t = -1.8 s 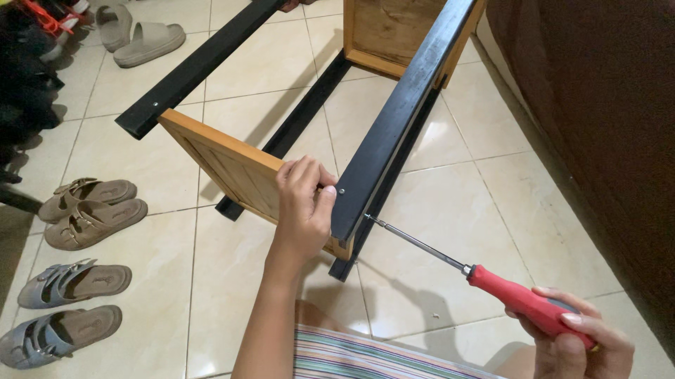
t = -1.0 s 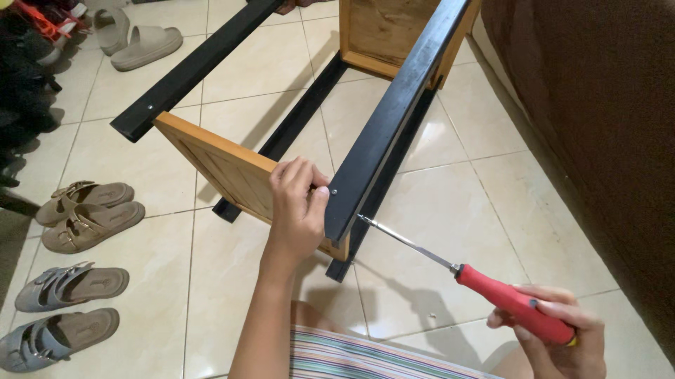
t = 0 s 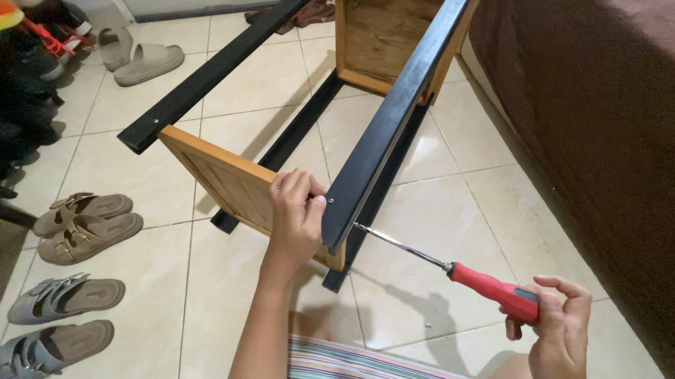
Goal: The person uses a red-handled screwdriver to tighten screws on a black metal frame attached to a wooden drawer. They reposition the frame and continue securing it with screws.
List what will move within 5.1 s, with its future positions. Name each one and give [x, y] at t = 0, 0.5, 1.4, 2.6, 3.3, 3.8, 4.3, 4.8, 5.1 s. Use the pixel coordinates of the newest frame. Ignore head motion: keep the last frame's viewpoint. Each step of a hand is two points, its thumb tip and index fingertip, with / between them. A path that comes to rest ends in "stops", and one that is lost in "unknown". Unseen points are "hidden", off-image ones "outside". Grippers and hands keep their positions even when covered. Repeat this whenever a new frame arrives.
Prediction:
red-handled screwdriver: [465, 276] [466, 274] [456, 279] [453, 277] [458, 276] [456, 277] [448, 275] [460, 265] [461, 262]
right hand: [550, 291]/[547, 282] [547, 309]/[526, 279] [529, 303]/[528, 282] [521, 291]/[491, 288] [539, 292]/[507, 291] [519, 313]/[508, 291] [505, 304]/[491, 287] [527, 280]/[502, 283] [518, 302]/[532, 261]

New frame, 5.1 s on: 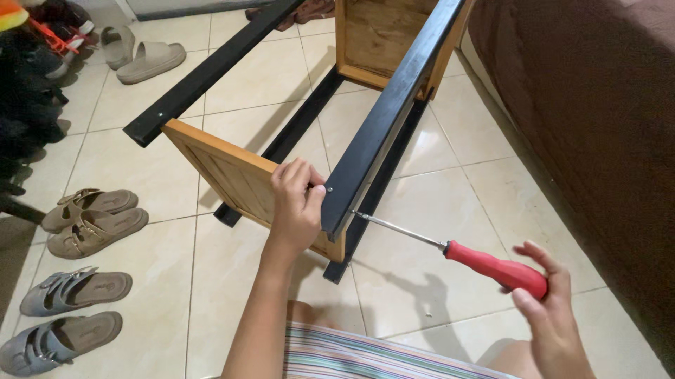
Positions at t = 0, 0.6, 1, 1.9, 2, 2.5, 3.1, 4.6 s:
red-handled screwdriver: [460, 254] [447, 263] [452, 271] [456, 272] [457, 268] [455, 264] [456, 266] [451, 272]
right hand: [515, 292]/[529, 252] [503, 277]/[497, 303] [495, 308]/[507, 288] [512, 315]/[518, 283] [518, 304]/[520, 281] [523, 317]/[521, 275] [526, 274]/[506, 274] [485, 313]/[507, 284]

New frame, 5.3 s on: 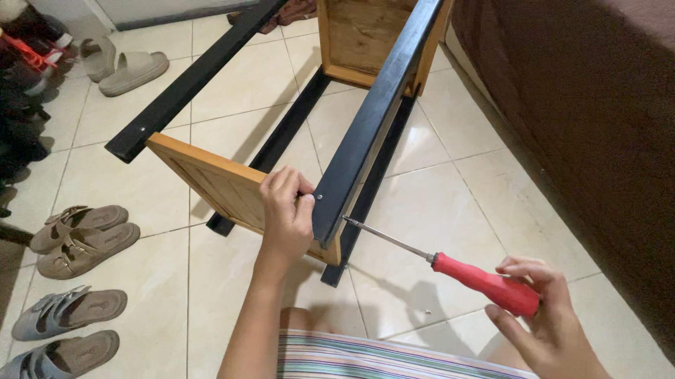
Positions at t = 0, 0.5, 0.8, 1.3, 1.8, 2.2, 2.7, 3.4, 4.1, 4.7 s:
red-handled screwdriver: [447, 265] [444, 267] [441, 269] [450, 260] [447, 268] [444, 273] [444, 270] [447, 269] [414, 286] [409, 286]
left hand: [307, 196]/[305, 195] [307, 195]/[305, 194] [307, 194]/[306, 192] [309, 195]/[305, 195] [309, 195]/[307, 194] [310, 195]/[307, 194] [308, 196]/[306, 194] [311, 197]/[309, 198] [340, 271]/[318, 262] [338, 266]/[301, 241]
right hand: [492, 312]/[513, 281] [479, 296]/[482, 269] [486, 275]/[483, 295] [496, 301]/[505, 263] [483, 306]/[491, 280] [477, 303]/[485, 289] [482, 293]/[486, 288] [484, 272]/[489, 297] [431, 303]/[431, 286] [424, 300]/[424, 285]

